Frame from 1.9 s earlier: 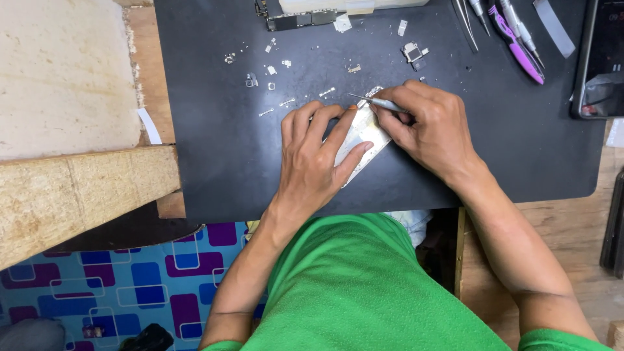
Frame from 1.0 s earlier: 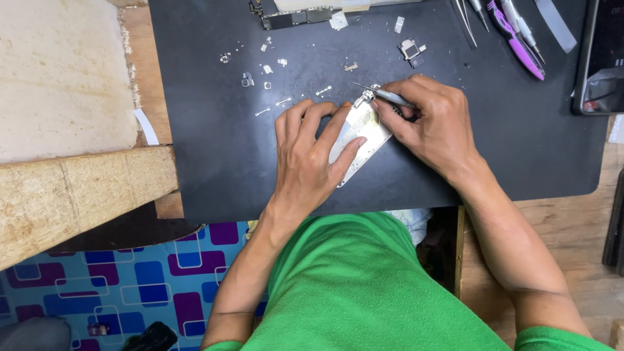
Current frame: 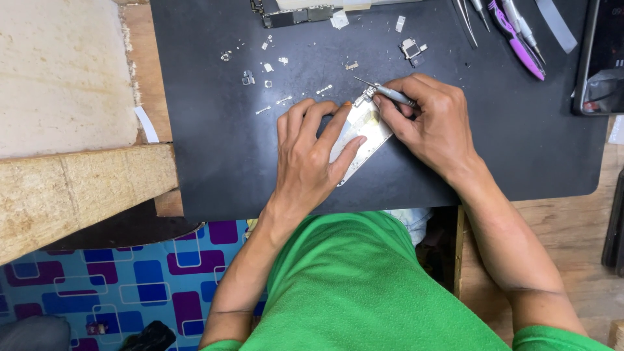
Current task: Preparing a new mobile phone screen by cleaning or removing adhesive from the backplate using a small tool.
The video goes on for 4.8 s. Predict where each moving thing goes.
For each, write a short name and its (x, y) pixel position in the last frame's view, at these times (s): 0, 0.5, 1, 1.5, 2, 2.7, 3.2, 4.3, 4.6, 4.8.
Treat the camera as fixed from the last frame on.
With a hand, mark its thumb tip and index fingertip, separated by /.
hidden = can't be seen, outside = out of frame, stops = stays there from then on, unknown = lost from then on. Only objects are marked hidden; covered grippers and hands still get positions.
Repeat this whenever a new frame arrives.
silver precision screwdriver with red cap: (397, 97) (396, 99) (400, 99) (413, 96) (410, 93) (416, 80) (400, 45) (507, 119) (532, 92) (497, 65)
left hand: (362, 137)/(348, 107) (362, 137)/(349, 107) (375, 133)/(357, 95) (372, 112)/(364, 94) (356, 99)/(360, 94) (356, 99)/(360, 96) (357, 99)/(354, 94) (332, 121)/(336, 123) (346, 120)/(351, 116) (346, 121)/(351, 117)
right hand: (380, 96)/(380, 95) (379, 97)/(380, 97) (383, 98)/(380, 92) (396, 93)/(393, 89) (405, 94)/(404, 88) (411, 77)/(402, 72) (422, 57)/(391, 57) (525, 114)/(495, 103) (494, 96)/(488, 87) (474, 71)/(458, 73)

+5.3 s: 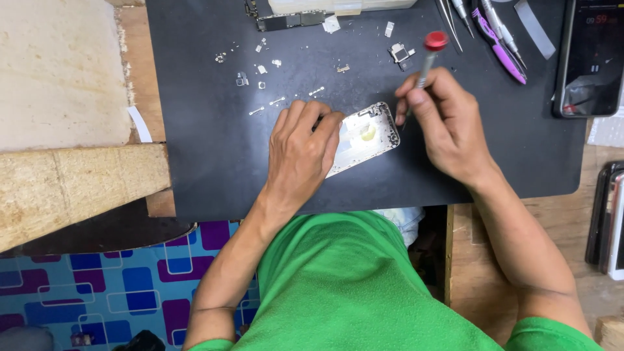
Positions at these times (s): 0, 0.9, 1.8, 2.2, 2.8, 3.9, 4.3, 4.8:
silver precision screwdriver with red cap: (421, 81) (405, 50) (394, 48) (402, 47) (402, 53) (409, 66) (417, 64) (409, 115)
right hand: (413, 92)/(402, 95) (391, 58)/(396, 54) (380, 57)/(382, 52) (388, 54)/(392, 49) (386, 62)/(391, 55) (392, 73)/(398, 67) (399, 69)/(407, 66) (382, 120)/(386, 110)

